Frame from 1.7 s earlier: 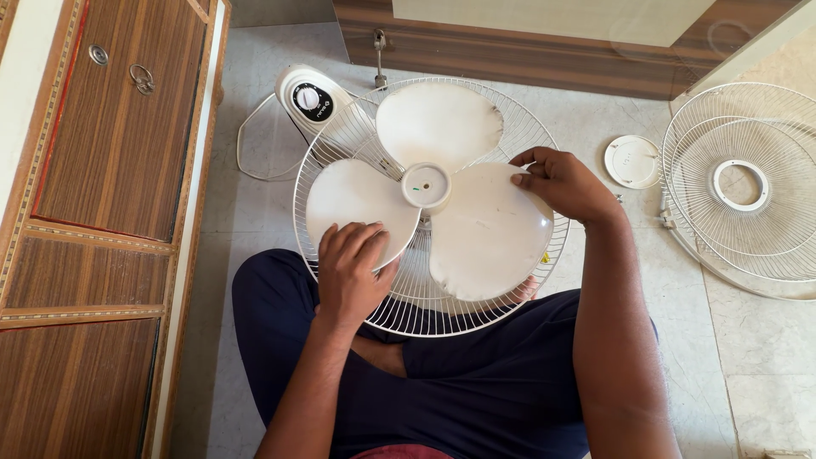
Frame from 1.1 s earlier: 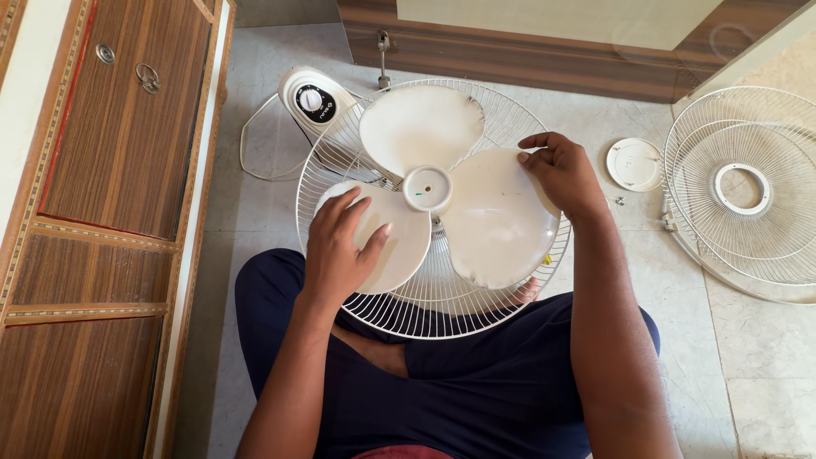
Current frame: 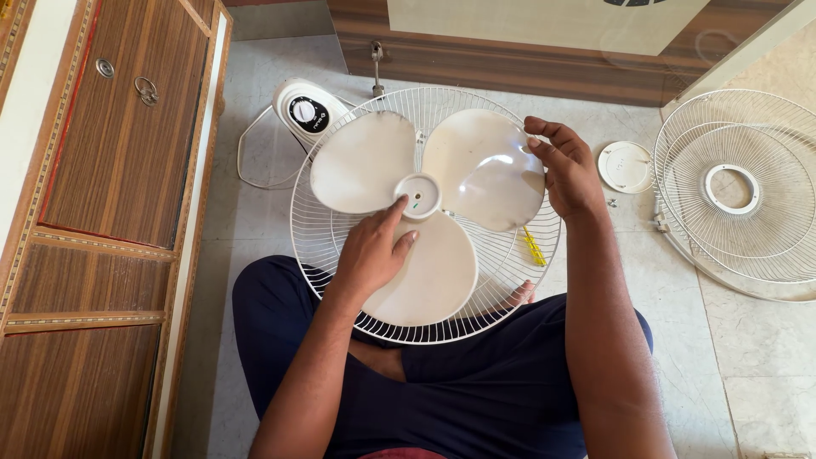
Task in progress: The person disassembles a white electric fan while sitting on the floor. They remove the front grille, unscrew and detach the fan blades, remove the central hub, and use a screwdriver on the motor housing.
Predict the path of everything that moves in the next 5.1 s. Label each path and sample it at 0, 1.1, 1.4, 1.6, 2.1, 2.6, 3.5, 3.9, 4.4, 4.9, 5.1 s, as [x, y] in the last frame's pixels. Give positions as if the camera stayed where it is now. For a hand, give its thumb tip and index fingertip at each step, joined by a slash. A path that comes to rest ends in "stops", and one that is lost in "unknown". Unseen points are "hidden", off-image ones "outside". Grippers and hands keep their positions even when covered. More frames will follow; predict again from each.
left hand: [415, 235]/[401, 197] [462, 270]/[428, 224] [404, 212]/[382, 182] [402, 201]/[386, 187] [411, 207]/[389, 223] [443, 243]/[414, 224] [424, 220]/[416, 165] [437, 220]/[429, 175] [444, 204]/[411, 170] [441, 185]/[394, 149] [435, 182]/[393, 155]
right hand: [532, 143]/[529, 126] [499, 192]/[502, 184] [505, 182]/[508, 176] [508, 176]/[509, 171] [511, 164]/[516, 153] [504, 172]/[517, 156] [528, 158]/[529, 142] [529, 150]/[530, 135] [527, 151]/[532, 137] [484, 213]/[496, 204] [487, 204]/[496, 200]

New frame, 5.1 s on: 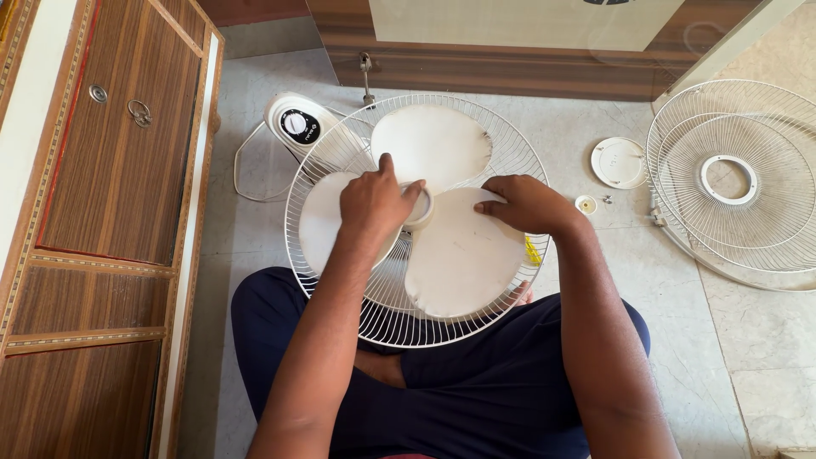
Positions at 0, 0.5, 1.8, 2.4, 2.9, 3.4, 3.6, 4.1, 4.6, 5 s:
white three-blade fan propeller: [411, 205] [411, 202] [409, 204] [413, 198] [411, 203] [410, 200] [410, 199] [408, 188] [448, 156] [784, 176]
left hand: [423, 185]/[382, 159] [336, 211]/[310, 189] [315, 225]/[300, 209] [371, 205]/[356, 195] [408, 205]/[390, 224] [403, 201]/[387, 223] [402, 203]/[388, 222] [408, 213]/[389, 208] [434, 193]/[409, 163] [421, 241]/[409, 215]
right hand: [476, 205]/[486, 200] [483, 193]/[486, 193] [486, 175]/[489, 169] [495, 182]/[512, 148] [511, 167]/[514, 143] [513, 155]/[517, 135] [510, 156]/[518, 134] [522, 139]/[532, 108] [600, 163]/[587, 144] [791, 309]/[791, 286]

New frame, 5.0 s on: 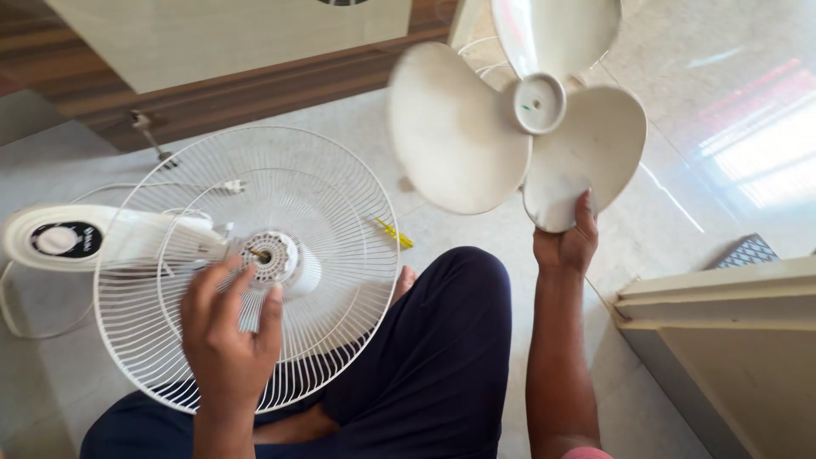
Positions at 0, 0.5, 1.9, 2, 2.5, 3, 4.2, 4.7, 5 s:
white three-blade fan propeller: [538, 103] [506, 168] [354, 158] stops
yellow screwdriver: [391, 231] [391, 231] [391, 231] [391, 231] [391, 231] [439, 234] [318, 223] [393, 167] [414, 135]
white fan body with rear grille: [249, 261] [253, 258] [263, 263] [261, 263] [263, 256] [263, 255] [273, 258] stops
left hand: [278, 290]/[252, 270] [319, 327]/[298, 308] [315, 349]/[299, 336] [315, 348]/[298, 335] [314, 348]/[297, 335] [300, 356]/[284, 343] [164, 327]/[111, 325] [301, 284]/[259, 235] [297, 279]/[257, 236]
right hand: [588, 194]/[583, 176] [552, 235]/[550, 225] [418, 169]/[416, 186] [417, 173]/[417, 192] [427, 210]/[435, 205] [449, 243]/[453, 236] [334, 174]/[332, 193] [400, 123]/[395, 141] [410, 140]/[419, 140]

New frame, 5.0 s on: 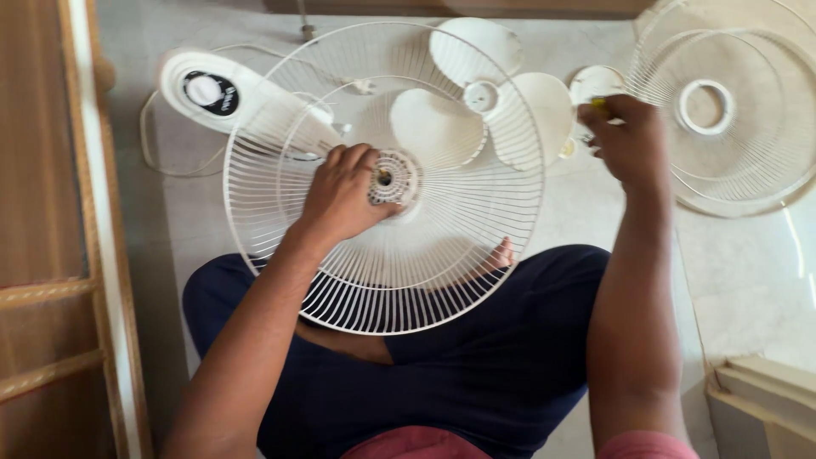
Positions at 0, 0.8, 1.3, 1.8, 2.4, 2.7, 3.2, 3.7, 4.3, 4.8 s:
yellow screwdriver: [599, 107] [544, 198] [562, 198] stops
white fan body with rear grille: [380, 175] [380, 175] [389, 174] [392, 164] [392, 169] stops
left hand: [396, 211]/[373, 153] [398, 210]/[377, 151] [406, 208]/[384, 150] [412, 204]/[385, 147] [409, 211]/[383, 146] [406, 213]/[386, 151] [415, 217]/[385, 153] [427, 214]/[377, 154] [414, 214]/[370, 150] [402, 213]/[380, 155]
right hand: [580, 110]/[585, 112] [548, 207]/[545, 192] [646, 143]/[645, 130] [408, 181]/[403, 147] [418, 204]/[406, 143] [417, 204]/[404, 145] [420, 205]/[401, 147] [426, 202]/[404, 151] [426, 201]/[417, 142] [421, 208]/[412, 148]

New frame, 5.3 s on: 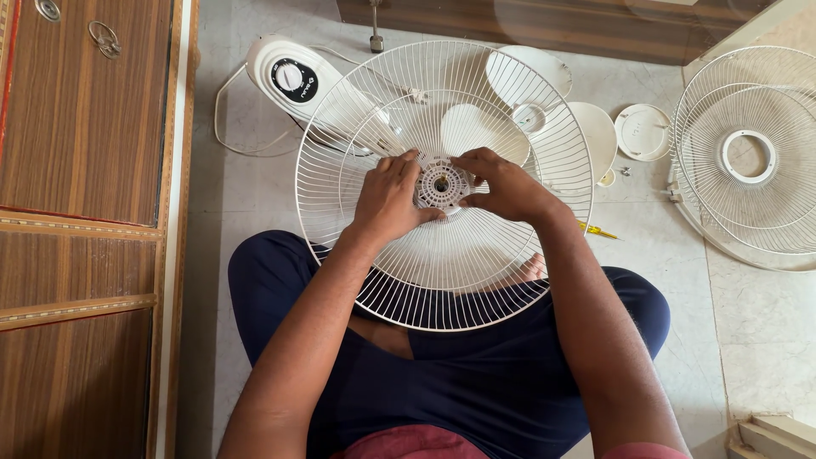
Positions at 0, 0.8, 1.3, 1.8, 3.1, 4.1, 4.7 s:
left hand: [442, 224]/[415, 167] [423, 208]/[421, 174] [422, 205]/[419, 187] [416, 194]/[415, 165] [412, 194]/[416, 191] [407, 193]/[419, 183] [410, 194]/[413, 200]
right hand: [460, 208]/[449, 159] [464, 205]/[456, 168] [466, 196]/[458, 168] [461, 206]/[461, 162] [467, 188]/[454, 167] [470, 188]/[460, 165] [467, 172]/[463, 166]

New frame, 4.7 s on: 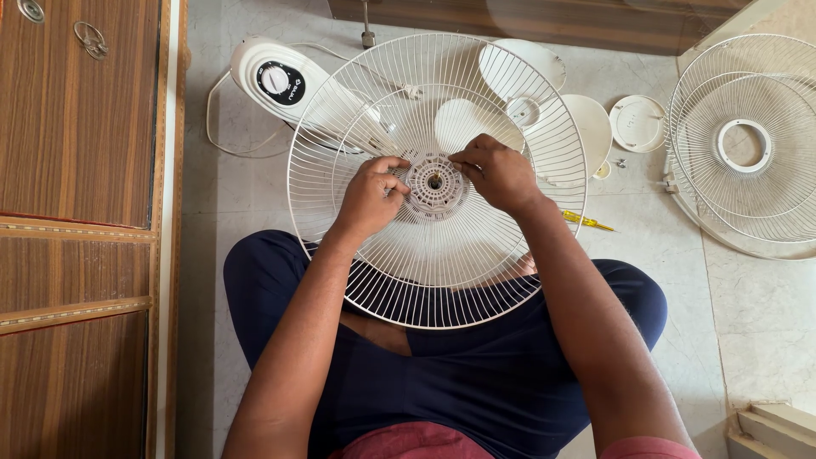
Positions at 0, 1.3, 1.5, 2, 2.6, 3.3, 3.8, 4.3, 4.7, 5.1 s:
left hand: [402, 193]/[406, 198] [405, 195]/[410, 188] [400, 195]/[414, 162] [400, 190]/[411, 160] [406, 195]/[414, 166] [407, 194]/[407, 180] [408, 195]/[408, 187] [409, 192]/[413, 171] [409, 192]/[407, 177] [408, 196]/[405, 198]
right hand: [458, 169]/[453, 163] [461, 171]/[456, 162] [459, 194]/[455, 163] [459, 189]/[453, 163] [455, 173]/[455, 160] [456, 207]/[453, 159] [459, 195]/[452, 159] [455, 205]/[451, 161] [458, 194]/[449, 163] [461, 184]/[451, 162]

